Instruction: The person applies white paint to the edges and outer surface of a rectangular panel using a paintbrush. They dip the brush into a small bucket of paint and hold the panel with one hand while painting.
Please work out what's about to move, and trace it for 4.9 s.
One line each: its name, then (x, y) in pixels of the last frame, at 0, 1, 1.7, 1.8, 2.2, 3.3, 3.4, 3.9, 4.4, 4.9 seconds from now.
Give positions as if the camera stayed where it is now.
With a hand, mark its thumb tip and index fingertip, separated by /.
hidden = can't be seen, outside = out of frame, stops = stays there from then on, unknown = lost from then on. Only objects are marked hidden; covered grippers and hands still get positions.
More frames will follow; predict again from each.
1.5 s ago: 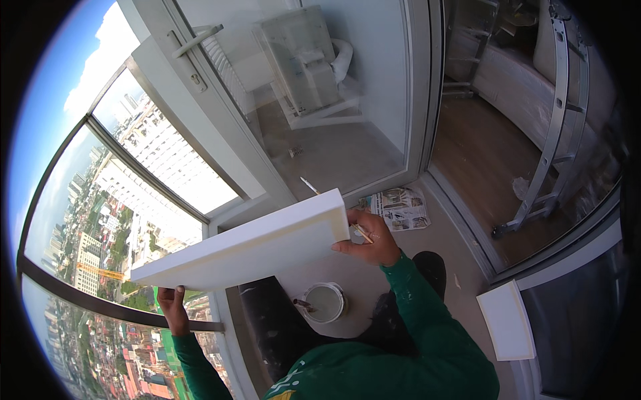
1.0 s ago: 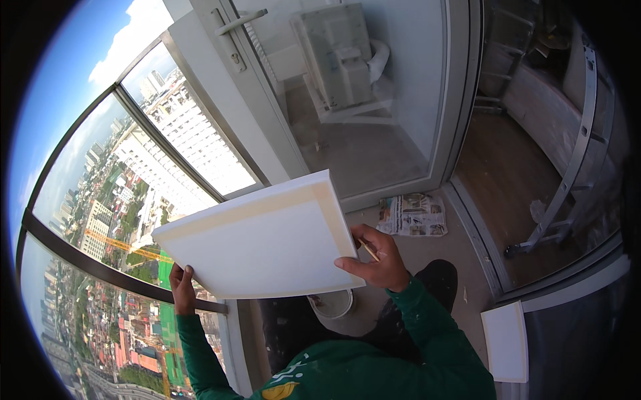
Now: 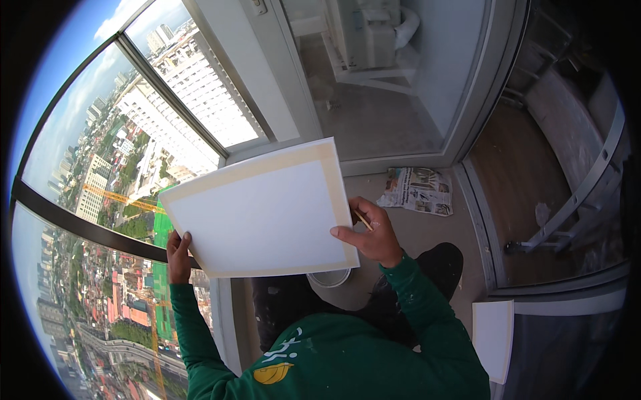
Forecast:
white panel with masking tape border: (260, 215) (262, 222) (274, 215) (276, 213) (278, 204) (296, 189) (299, 186) (328, 158) (388, 159) (413, 164)
thin wooden paintbrush: (361, 218) (355, 220) hidden hidden hidden hidden hidden (348, 206) (343, 206) (339, 207)
left hand: (186, 233)/(190, 226) (188, 233)/(194, 228) (182, 214)/(201, 222) (174, 208)/(200, 219) (164, 199)/(205, 204) (195, 178)/(222, 182) (209, 174)/(228, 178) (270, 113)/(265, 125) (389, 86)/(348, 85) (451, 90)/(399, 86)
right hand: (335, 231)/(337, 213) (329, 232)/(333, 217) (359, 207)/(357, 196) (367, 204)/(364, 192) (379, 201)/(373, 191) (377, 205)/(367, 200) (377, 205)/(367, 200) (378, 203)/(369, 203) (374, 198)/(356, 206) (369, 199)/(356, 208)

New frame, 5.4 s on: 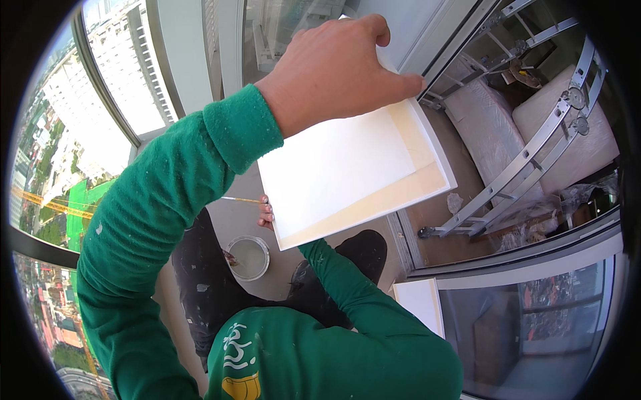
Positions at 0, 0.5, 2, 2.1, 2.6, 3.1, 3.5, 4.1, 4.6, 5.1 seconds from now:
white panel with masking tape border: (346, 155) (329, 157) (253, 209) (285, 212) (383, 270) (362, 268) (315, 221) (323, 222) (335, 228) (336, 226)
thin wooden paintbrush: (248, 201) (252, 199) (339, 221) (366, 238) (380, 243) (392, 247) (401, 249) (416, 258) (426, 264) (290, 289)
left hand: (398, 86)/(369, 44) (378, 77)/(316, 35) (134, 174)/(135, 153) (157, 163)/(159, 139) (337, 195)/(348, 171) (312, 210)/(316, 198) (238, 179)/(242, 172) (270, 187)/(274, 184) (284, 186)/(290, 183) (292, 187)/(295, 184)
right hand: (282, 189)/(268, 200) (287, 188)/(270, 199) (326, 220)/(318, 208) (354, 235)/(345, 222) (421, 312)/(418, 302) (415, 304)/(409, 292) (386, 241)/(380, 233) (380, 241)/(375, 239) (421, 262)/(423, 258) (317, 315)/(300, 305)

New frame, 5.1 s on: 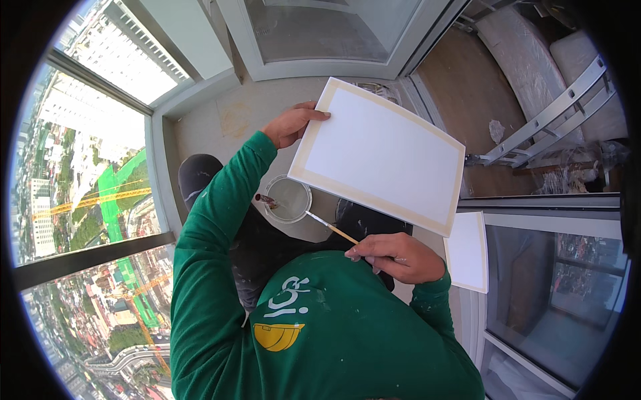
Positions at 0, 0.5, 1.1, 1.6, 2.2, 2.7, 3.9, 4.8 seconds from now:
thin wooden paintbrush: (340, 233) (286, 188) hidden hidden hidden hidden hidden hidden
left hand: (328, 115)/(331, 111) (334, 117)/(334, 112) (343, 118)/(344, 114) (343, 118)/(345, 113) (344, 117)/(347, 111) (345, 118)/(347, 112) (328, 120)/(331, 116) (316, 138)/(322, 128)
right hand: (371, 260)/(353, 250) (293, 200)/(291, 196) (304, 195)/(302, 194) (304, 192)/(299, 188) (308, 189)/(304, 185) (307, 190)/(299, 184) (379, 206)/(373, 183) (391, 204)/(381, 197)

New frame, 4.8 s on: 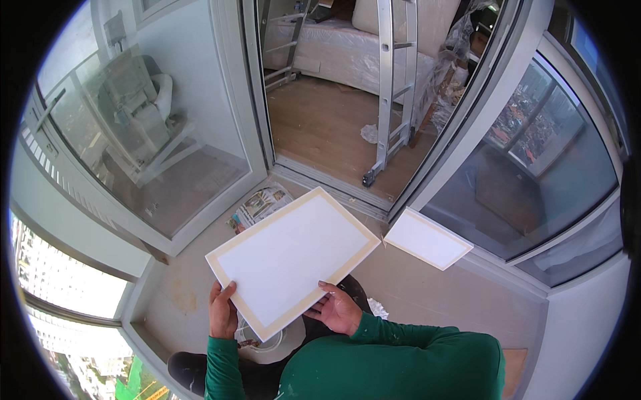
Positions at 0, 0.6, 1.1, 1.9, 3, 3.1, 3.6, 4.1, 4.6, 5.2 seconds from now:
white panel with masking tape border: (292, 260) (315, 244) (324, 222) (343, 216) (425, 269) (426, 266) (424, 254) (421, 252) (421, 251) (431, 247)
left hand: (233, 284)/(233, 272) (256, 288)/(250, 272) (277, 294)/(266, 275) (310, 285)/(303, 270) (141, 343)/(146, 327) (133, 347)/(138, 332) (130, 377)/(129, 365) (142, 393)/(140, 384) (146, 390)/(145, 381) (141, 382)/(138, 374)
right hand: (320, 284)/(313, 282) (344, 266)/(338, 261) (364, 241)/(360, 236) (381, 218)/(378, 212) (443, 269)/(441, 260) (443, 268)/(442, 259) (441, 254)/(439, 245) (438, 253)/(434, 245) (436, 253)/(432, 243) (441, 256)/(445, 242)

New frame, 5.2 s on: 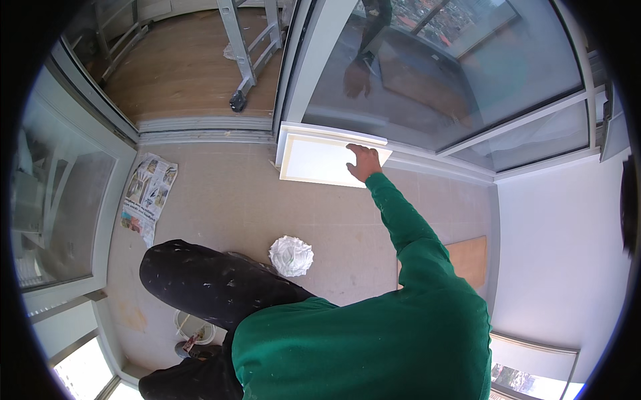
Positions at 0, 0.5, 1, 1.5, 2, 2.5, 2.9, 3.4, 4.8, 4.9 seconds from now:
white panel with masking tape border: (329, 162) (317, 160) (317, 160) (317, 160) (317, 160) (317, 160) (322, 159) (325, 166) (109, 278) (125, 292)
left hand: outside outside/(146, 397) (154, 396)/(148, 386) outside/(242, 391) outside/(292, 389) outside outside outside (160, 291)/(154, 259) (157, 299)/(150, 274)
right hand: (349, 165)/(349, 147) (281, 262)/(284, 261) (242, 260)/(233, 255) (139, 287)/(131, 283) (138, 311)/(129, 309) (312, 153)/(309, 135) (340, 157)/(342, 135) (343, 160)/(343, 145) (141, 187)/(127, 115) (144, 210)/(128, 155)

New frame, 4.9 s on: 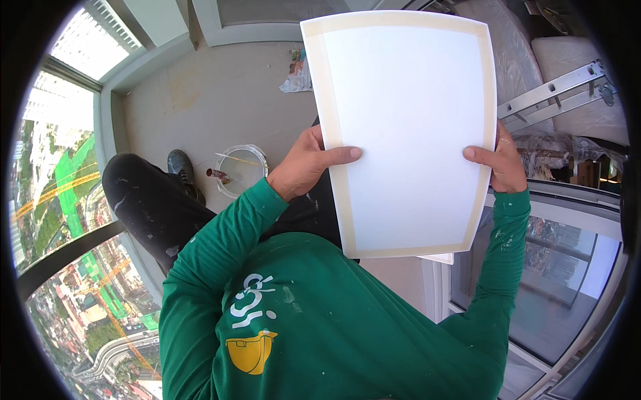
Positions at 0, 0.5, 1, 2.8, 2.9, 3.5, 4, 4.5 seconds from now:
white panel with masking tape border: (405, 135) (331, 117) (336, 126) (167, 57) (148, 66) (154, 63) (209, 60) (224, 58)
thin wooden paintbrush: (238, 159) (238, 159) hidden (243, 164) (244, 164) (256, 167) (269, 170) (270, 171)
left hand: (357, 154)/(359, 132) (291, 109)/(292, 100) (323, 106)/(322, 100) (119, 6)/outside (108, 18)/(130, 0) (122, 7)/outside (140, 0)/outside outside
right hand: (465, 151)/(469, 110) (374, 120)/(375, 101) (278, 255)/(255, 254) (250, 173)/(253, 175) (251, 174)/(254, 175) (251, 169)/(253, 170) (281, 170)/(277, 168) (286, 175)/(281, 173)

